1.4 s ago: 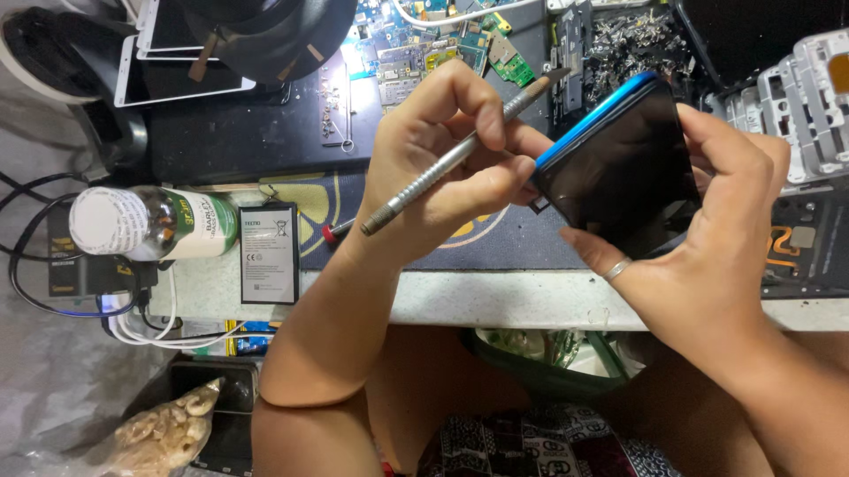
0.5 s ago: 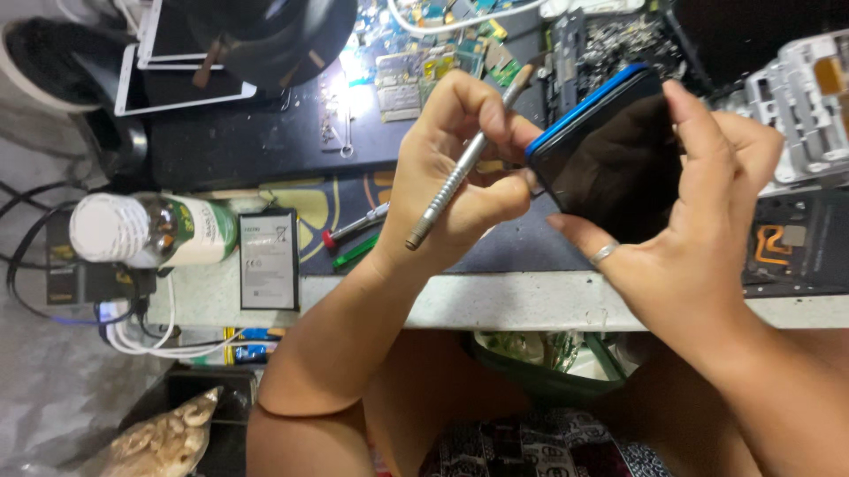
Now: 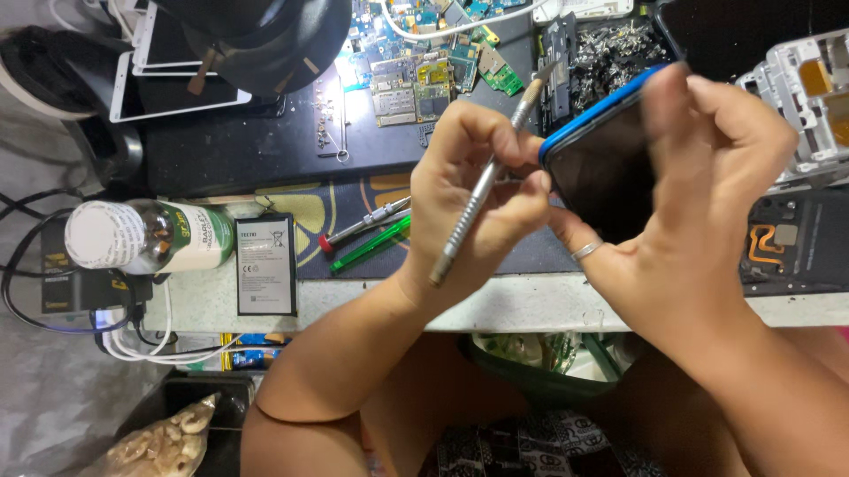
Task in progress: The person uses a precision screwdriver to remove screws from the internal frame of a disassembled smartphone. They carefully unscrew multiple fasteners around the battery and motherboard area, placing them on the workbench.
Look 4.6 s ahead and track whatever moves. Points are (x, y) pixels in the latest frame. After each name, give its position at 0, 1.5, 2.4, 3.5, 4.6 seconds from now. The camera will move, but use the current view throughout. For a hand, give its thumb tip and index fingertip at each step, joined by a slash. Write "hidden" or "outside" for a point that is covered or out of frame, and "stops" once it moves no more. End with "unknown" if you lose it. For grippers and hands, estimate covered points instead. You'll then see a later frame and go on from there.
silver precision screwdriver: (488, 178) (475, 194) (511, 204) (577, 233) (552, 225)
opened smartphone body: (610, 167) (636, 158) (712, 155) (746, 146) (699, 157)
blue phone frame: (608, 159) (635, 134) (718, 169) (749, 150) (701, 157)
left hand: (542, 182)/(506, 161) (533, 163)/(503, 162) (578, 261)/(543, 198) (628, 268)/(605, 233) (590, 210)/(578, 210)
right hand: (558, 207)/(655, 103) (614, 204)/(751, 104) (845, 157)/(794, 75) outside/(710, 60) outside/(659, 78)

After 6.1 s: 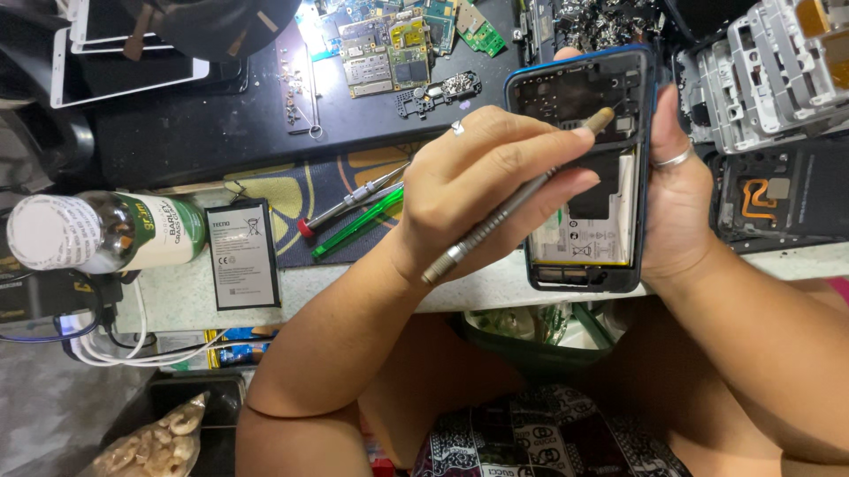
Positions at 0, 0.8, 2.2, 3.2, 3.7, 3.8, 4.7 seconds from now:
silver precision screwdriver: (519, 197) (475, 138) (481, 146) (458, 153) (481, 172) (480, 170) (441, 145)
opened smartphone body: (584, 170) (576, 195) (560, 195) (563, 191) (572, 185) stops
blue phone frame: (585, 170) (576, 195) (560, 195) (563, 191) (572, 185) stops
left hand: (594, 175)/(585, 128) (542, 150)/(532, 121) (548, 152)/(541, 130) (535, 150)/(531, 142) (556, 153)/(554, 149) (555, 151)/(553, 148) (514, 126)/(508, 100)
right hand: (678, 82)/(570, 66) (659, 94)/(527, 101) (624, 118)/(614, 119) (622, 110)/(617, 121) (635, 100)/(630, 108) (643, 114)/(638, 120) (656, 103)/(646, 116)

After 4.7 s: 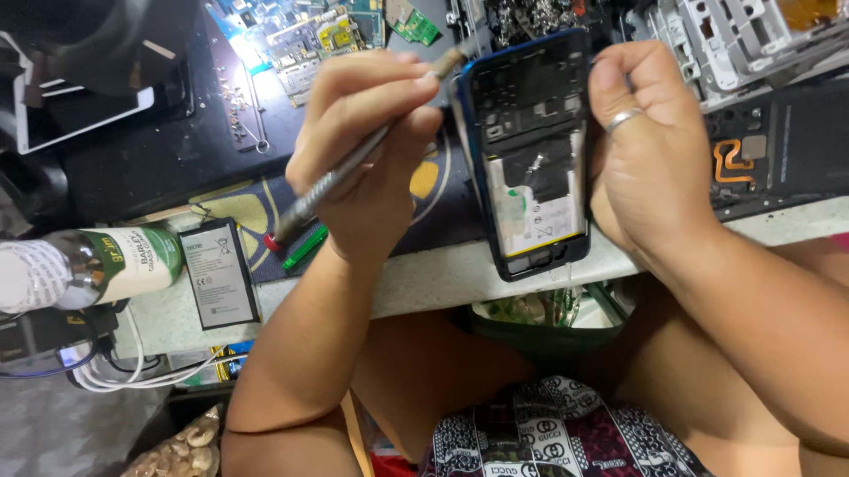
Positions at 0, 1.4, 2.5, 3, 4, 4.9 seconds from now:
silver precision screwdriver: (367, 144) (410, 146) (400, 122) (411, 129) (400, 120) (380, 122)
opened smartphone body: (529, 156) (515, 162) (508, 165) (514, 157) (526, 161) (514, 157)
blue phone frame: (529, 156) (515, 162) (508, 165) (514, 157) (526, 161) (514, 157)
left hand: (441, 113)/(426, 88) (459, 98)/(432, 77) (441, 81)/(416, 50) (466, 99)/(439, 64) (453, 97)/(454, 59) (442, 91)/(444, 76)
right hand: (605, 64)/(597, 79) (579, 75)/(591, 95) (575, 83)/(582, 90) (601, 75)/(595, 78) (564, 92)/(581, 63) (599, 72)/(589, 89)

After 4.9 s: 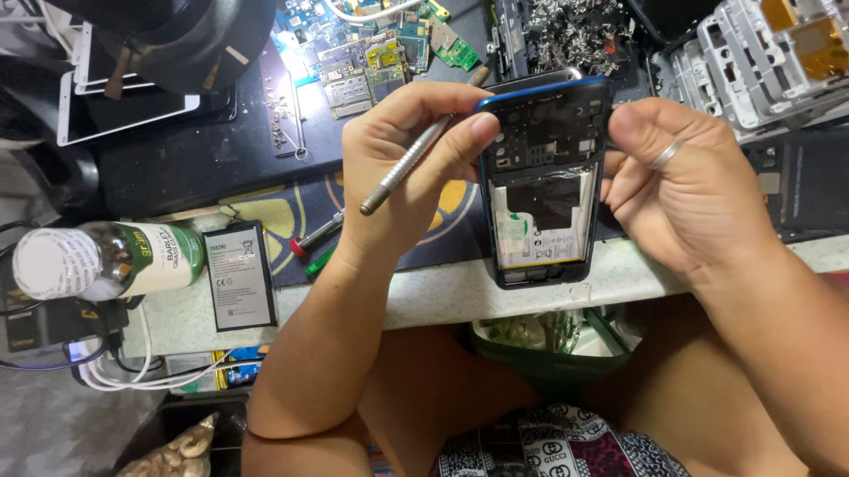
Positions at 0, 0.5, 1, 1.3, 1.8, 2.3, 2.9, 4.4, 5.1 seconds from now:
silver precision screwdriver: (423, 142) (422, 147) (424, 144) (419, 142) (425, 141) (403, 127) (409, 147) (413, 153) (407, 144)
opened smartphone body: (544, 183) (544, 180) (532, 190) (534, 185) (539, 183) (537, 191) (536, 191) (507, 214) (492, 216)
blue phone frame: (544, 183) (544, 180) (532, 190) (534, 185) (539, 183) (537, 191) (536, 191) (507, 214) (492, 216)
left hand: (486, 118)/(487, 103) (483, 126)/(488, 118) (480, 112)/(483, 109) (476, 112)/(480, 103) (485, 113)/(486, 107) (469, 115)/(471, 119) (480, 116)/(477, 143) (487, 124)/(481, 139) (495, 120)/(471, 138)
right hand: (628, 111)/(616, 125) (627, 116)/(623, 119) (591, 116)/(593, 113) (597, 126)/(605, 125) (612, 120)/(621, 107) (610, 127)/(621, 117) (603, 124)/(614, 127) (554, 139)/(563, 134) (548, 133)/(550, 141)

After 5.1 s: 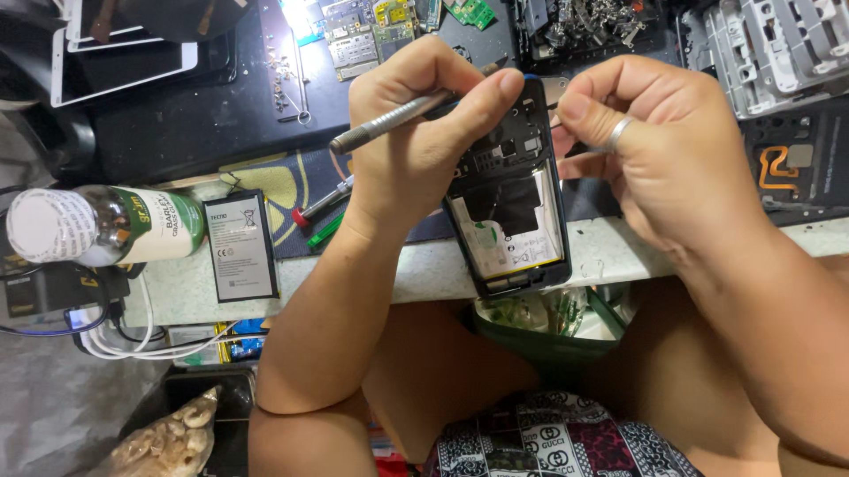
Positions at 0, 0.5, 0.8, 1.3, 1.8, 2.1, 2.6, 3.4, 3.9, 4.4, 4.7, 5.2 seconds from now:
silver precision screwdriver: (415, 107) (423, 115) (422, 117) (408, 104) (413, 84) (423, 96) (405, 107) (419, 111) (427, 117) (429, 116) (400, 92) (406, 104)
opened smartphone body: (504, 188) (501, 189) (502, 189) (496, 181) (488, 183) (497, 186) (480, 205) (481, 210) (484, 206) (494, 206) (516, 185) (522, 185)
blue phone frame: (504, 188) (501, 189) (502, 189) (496, 181) (488, 183) (497, 186) (479, 205) (479, 210) (484, 206) (494, 206) (516, 185) (522, 185)
left hand: (512, 81)/(484, 101) (517, 93)/(493, 104) (519, 97)/(495, 108) (492, 73)/(473, 95) (503, 66)/(484, 86) (515, 81)/(491, 94) (512, 105)/(484, 116) (524, 115)/(488, 122) (530, 118)/(492, 121) (528, 113)/(497, 117) (475, 94)/(469, 40) (482, 119)/(460, 82)
right hand: (568, 98)/(569, 107) (564, 103)/(569, 106) (572, 109)/(579, 111) (555, 120)/(556, 110) (542, 148)/(545, 120) (562, 123)/(566, 125) (561, 160)/(571, 168) (560, 159)/(567, 168) (554, 161)/(563, 172) (555, 173)/(548, 148) (572, 131)/(567, 116) (557, 146)/(562, 122)

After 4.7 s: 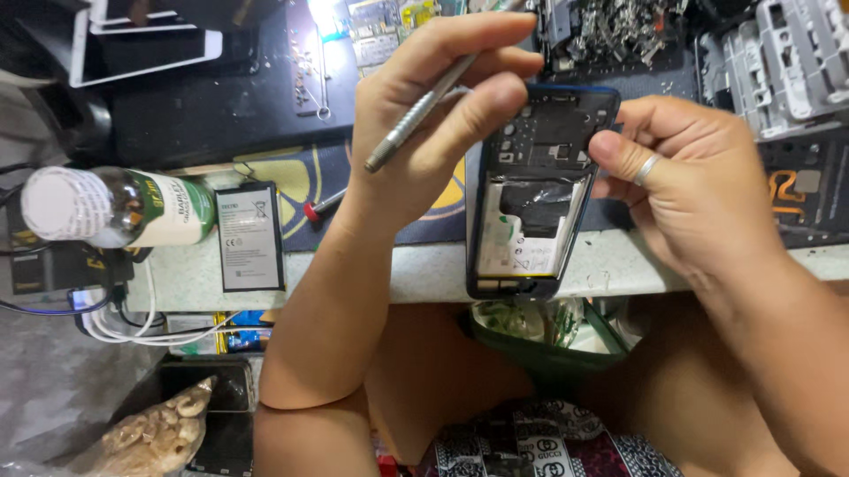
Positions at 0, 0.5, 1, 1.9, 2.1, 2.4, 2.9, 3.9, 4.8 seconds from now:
silver precision screwdriver: (442, 87) (440, 101) (432, 105) (429, 94) (437, 91) (436, 97) (452, 102) (461, 107) (454, 105)
left hand: (517, 94)/(514, 41) (515, 120)/(495, 84) (509, 130)/(476, 101) (488, 79)/(477, 65) (478, 108)/(491, 70) (481, 125)/(499, 76) (507, 136)/(499, 83) (496, 134)/(517, 87) (496, 126)/(511, 77)
right hand: (600, 140)/(596, 124) (584, 153)/(591, 130) (577, 174)/(599, 135) (573, 144)/(582, 119) (580, 142)/(582, 115) (574, 140)/(582, 114) (564, 139)/(567, 104) (594, 107)/(597, 86) (592, 99)/(597, 79)

